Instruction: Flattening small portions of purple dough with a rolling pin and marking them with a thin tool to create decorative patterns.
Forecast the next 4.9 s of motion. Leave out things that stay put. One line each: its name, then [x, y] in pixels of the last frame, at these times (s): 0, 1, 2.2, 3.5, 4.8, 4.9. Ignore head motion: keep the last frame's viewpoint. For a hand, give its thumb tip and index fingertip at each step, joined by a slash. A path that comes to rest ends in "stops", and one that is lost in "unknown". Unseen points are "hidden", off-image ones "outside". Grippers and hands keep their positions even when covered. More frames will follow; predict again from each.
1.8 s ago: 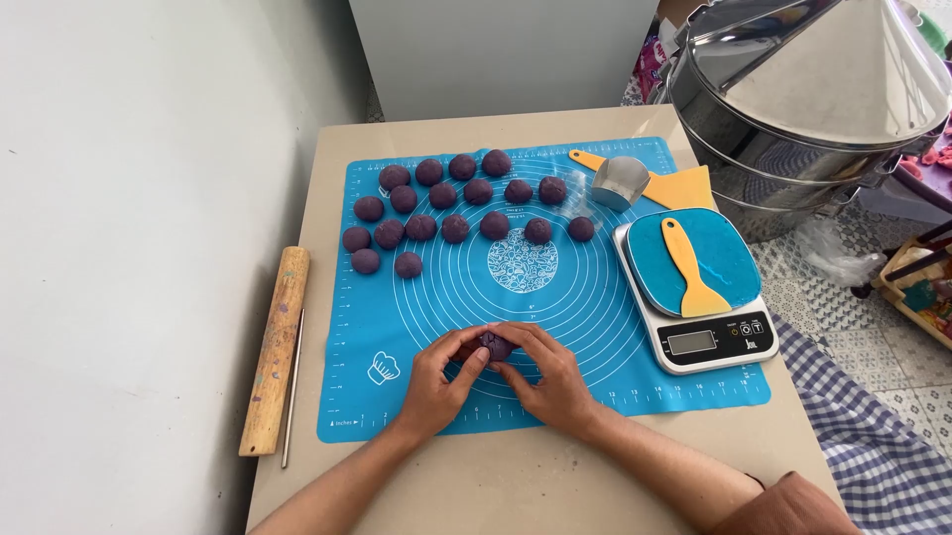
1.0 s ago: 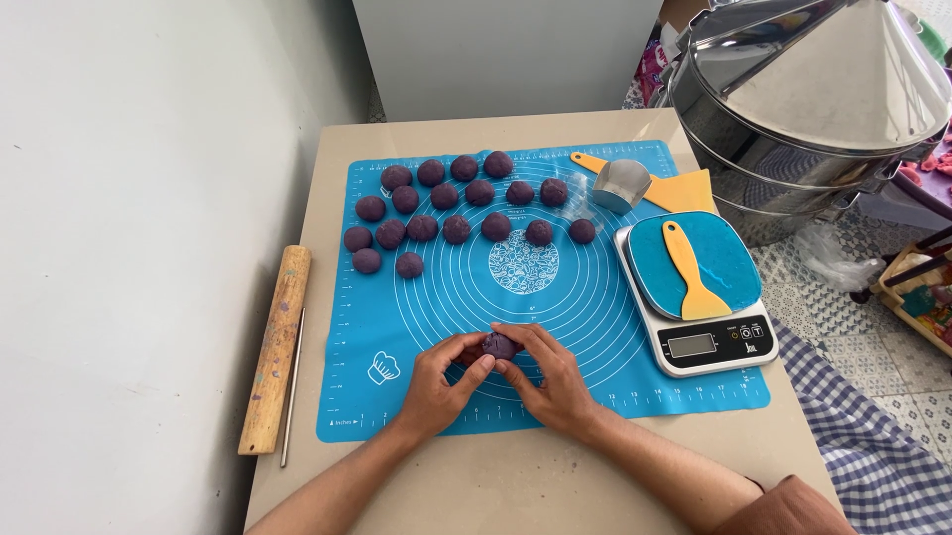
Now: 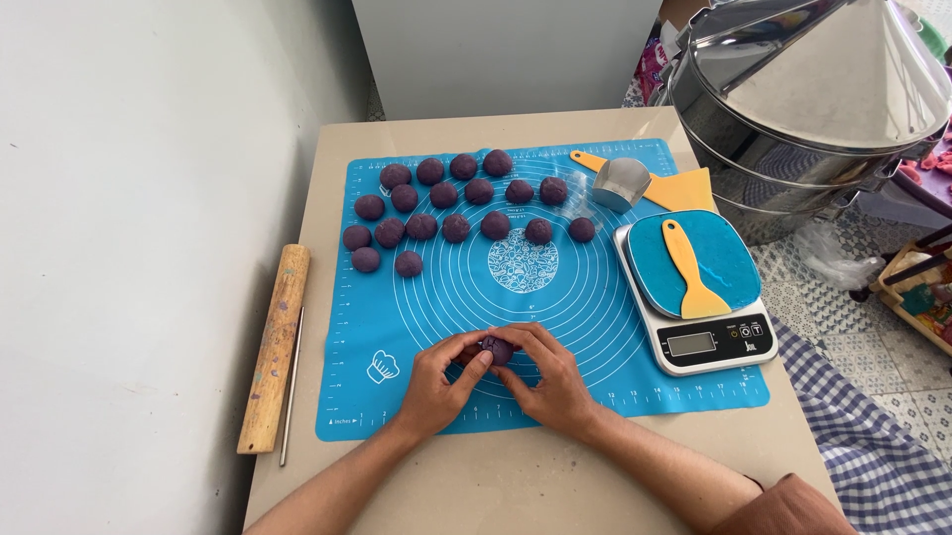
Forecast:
left hand: [487, 350]/[492, 333] [486, 353]/[493, 334] [486, 351]/[495, 332] [498, 366]/[496, 340] [516, 337]/[487, 291] [535, 382]/[510, 330]
right hand: [495, 368]/[490, 332] [495, 369]/[492, 334] [495, 369]/[492, 334] [496, 369]/[494, 336] [564, 307]/[548, 306] [562, 307]/[547, 305]

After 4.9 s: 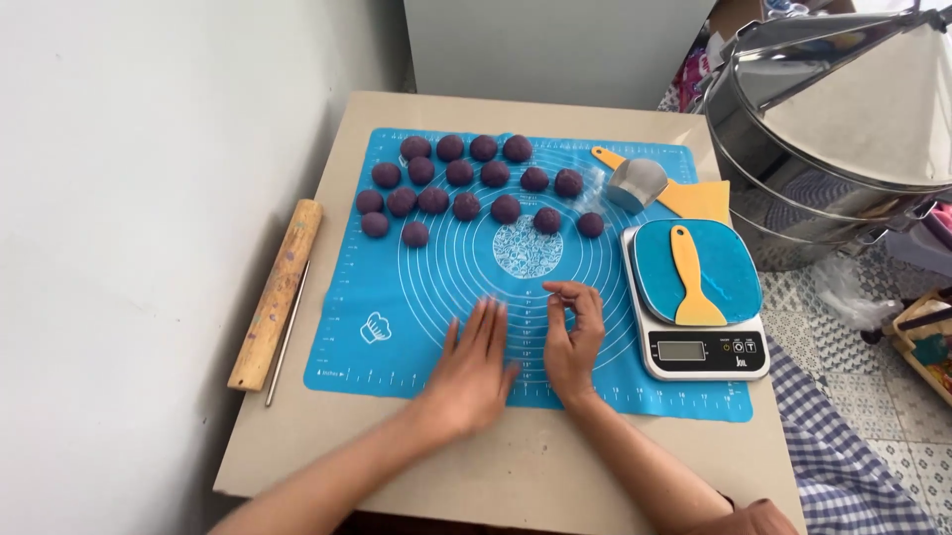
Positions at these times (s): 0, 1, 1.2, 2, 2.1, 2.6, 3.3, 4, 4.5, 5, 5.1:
small purple dough ball: hidden hidden hidden [386, 280] [379, 267] [413, 282] [456, 242] stops
left hand: [520, 364]/[504, 311] [435, 314]/[400, 267] [492, 310]/[468, 253] [389, 295]/[378, 281] [383, 289]/[371, 261] [411, 294]/[411, 280] [403, 191]/[400, 188] [417, 137]/[412, 124] [412, 126]/[421, 127] [434, 153]/[422, 140] [432, 152]/[417, 149]
right hand: [557, 294]/[542, 290] [540, 300]/[531, 294] [540, 299]/[531, 292] [546, 301]/[527, 301] [544, 301]/[527, 303] [545, 301]/[527, 303] [543, 306]/[525, 306] [536, 306]/[524, 308] [529, 315]/[516, 315] stops

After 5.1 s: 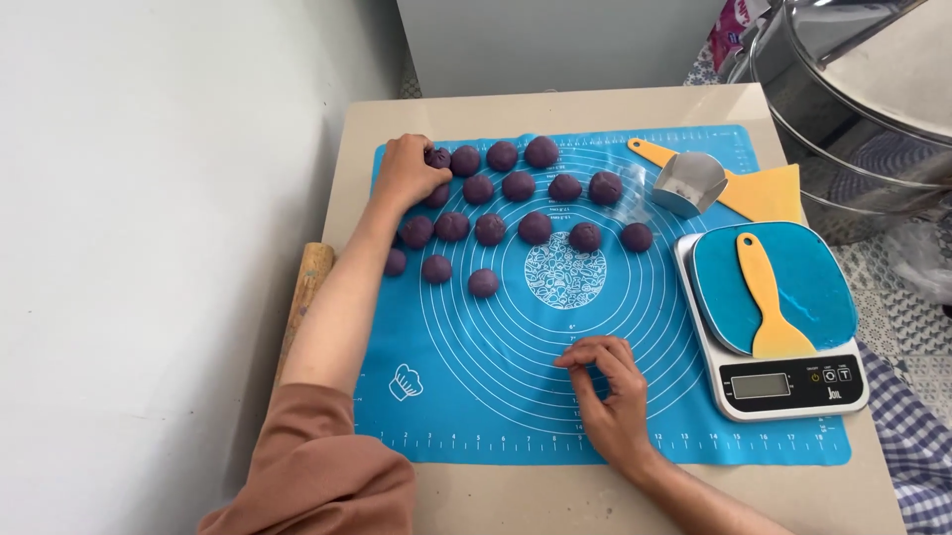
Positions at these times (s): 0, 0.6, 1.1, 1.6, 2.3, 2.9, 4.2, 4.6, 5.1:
larger purple dough portion: [436, 159] [531, 370] [525, 394] [523, 400] [511, 417] hidden [517, 462] stops
wooden rolling pin: [305, 294] [305, 294] [305, 294] [307, 338] [467, 284] [512, 394] [517, 372] [520, 343] [516, 363]
left hand: [443, 174]/[426, 174] [534, 369]/[536, 348] [338, 307]/[310, 285] [312, 343]/[301, 318] [452, 345]/[438, 284] [508, 418]/[517, 397] [512, 327]/[512, 258] [507, 291]/[495, 217] [503, 322]/[499, 258]
right hand: [575, 361]/[558, 361] [512, 390]/[516, 345] [517, 406]/[507, 373] [516, 400]/[504, 372] [511, 426]/[488, 394] [515, 418]/[509, 393] [531, 343]/[526, 342] [546, 298]/[541, 299] [517, 345]/[517, 326]

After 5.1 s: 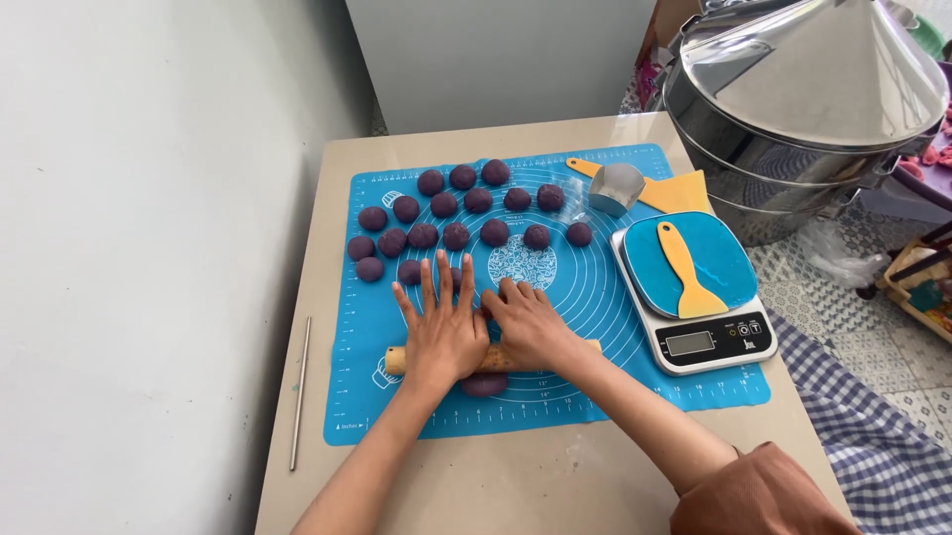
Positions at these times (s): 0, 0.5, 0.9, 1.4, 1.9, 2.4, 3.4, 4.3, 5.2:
larger purple dough portion: [483, 379] [483, 379] [483, 389] [483, 399] [486, 382] [515, 348] [515, 348] [526, 337] [519, 341]
wooden rolling pin: [492, 357] [493, 378] [495, 398] [496, 429] [498, 451] [488, 419] [509, 341] [502, 383] [480, 435]
left hand: [477, 314]/[470, 256] [470, 351]/[462, 287] [489, 370]/[462, 318] [498, 422]/[453, 370] [516, 466]/[467, 412] [474, 439]/[483, 398] [516, 271]/[522, 241] [525, 335]/[513, 282] [474, 452]/[489, 409]
right hand: [491, 333]/[490, 317] [492, 362]/[473, 345] [485, 376]/[477, 361] [495, 405]/[469, 386] [491, 370]/[482, 368] [536, 321]/[558, 353] [518, 310]/[530, 325] [512, 331]/[527, 372] [533, 342]/[540, 335]

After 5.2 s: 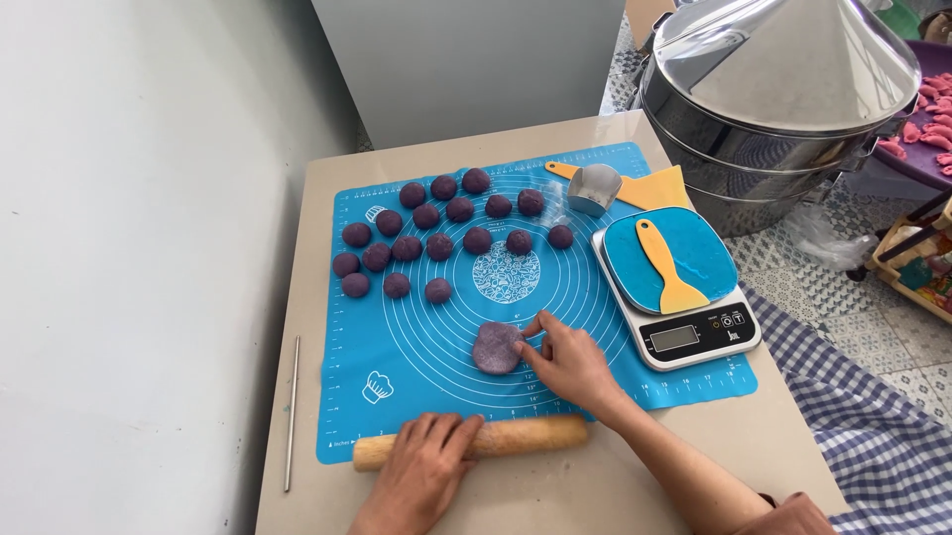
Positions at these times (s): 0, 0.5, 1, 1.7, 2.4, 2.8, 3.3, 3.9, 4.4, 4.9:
larger purple dough portion: [497, 348] [498, 362] [498, 362] [498, 362] [498, 362] [498, 362] [504, 383] [497, 345] stops
wooden rolling pin: [472, 443] [476, 344] [482, 351] [493, 371] [501, 400] [502, 413] [505, 430] [473, 371] [490, 350] [497, 364]
left hand: [467, 460]/[479, 416] [488, 356]/[488, 320] [499, 363]/[491, 339] [514, 378]/[502, 355] [512, 406]/[509, 372] [495, 425]/[506, 391] [498, 446]/[513, 410] [472, 387]/[487, 344] [490, 364]/[502, 331] [518, 376]/[508, 352]
right hand: [518, 346]/[526, 339] [516, 310]/[519, 313] [456, 284]/[492, 310] [489, 303]/[514, 341] [495, 356]/[519, 371] [492, 366]/[513, 372] [507, 380]/[503, 368] [507, 320]/[519, 320] [465, 270]/[490, 295] [485, 291]/[508, 321]

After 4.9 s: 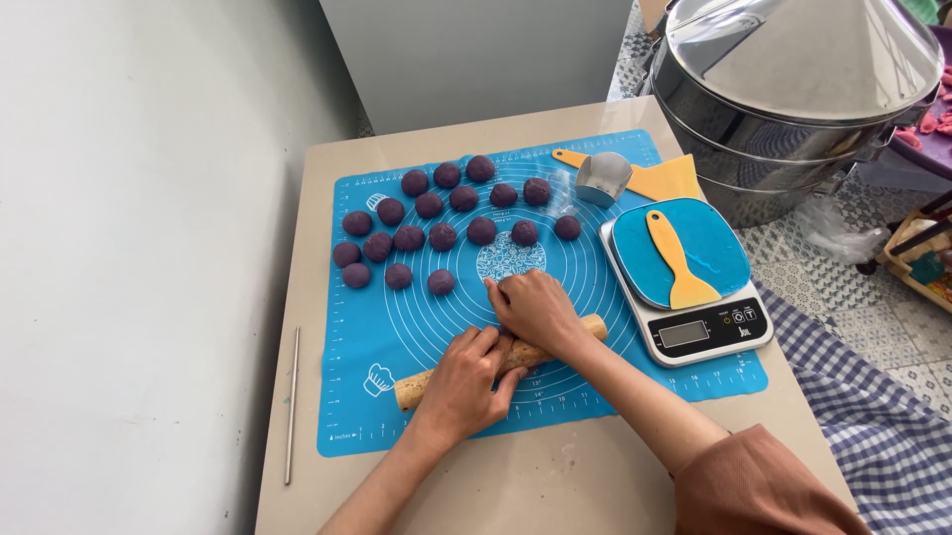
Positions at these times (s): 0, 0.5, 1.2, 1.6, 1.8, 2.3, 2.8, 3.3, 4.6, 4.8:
larger purple dough portion: [505, 350] [508, 357] [505, 332] [507, 332] [507, 332] [507, 332] [507, 332] [507, 332] [482, 366] [487, 360]
wooden rolling pin: [501, 360] [515, 401] [499, 391] [493, 340] [495, 339] [493, 337] [494, 327] [496, 320] [495, 422] [497, 439]
left hand: [523, 372]/[512, 347] [535, 416]/[529, 380] [516, 401]/[516, 364] [496, 354]/[502, 324] [499, 352]/[505, 322] [521, 251]/[506, 214] [534, 239]/[513, 196] [528, 230]/[514, 187] [565, 458]/[522, 362] [483, 443]/[496, 411]
right hand: [489, 284]/[513, 315] [493, 345]/[506, 315] [520, 329]/[535, 336] [502, 296]/[513, 305] [503, 291]/[512, 300] [522, 281]/[522, 291] [541, 244]/[539, 278] [534, 250]/[539, 289] [520, 381]/[500, 326] [514, 353]/[513, 321]

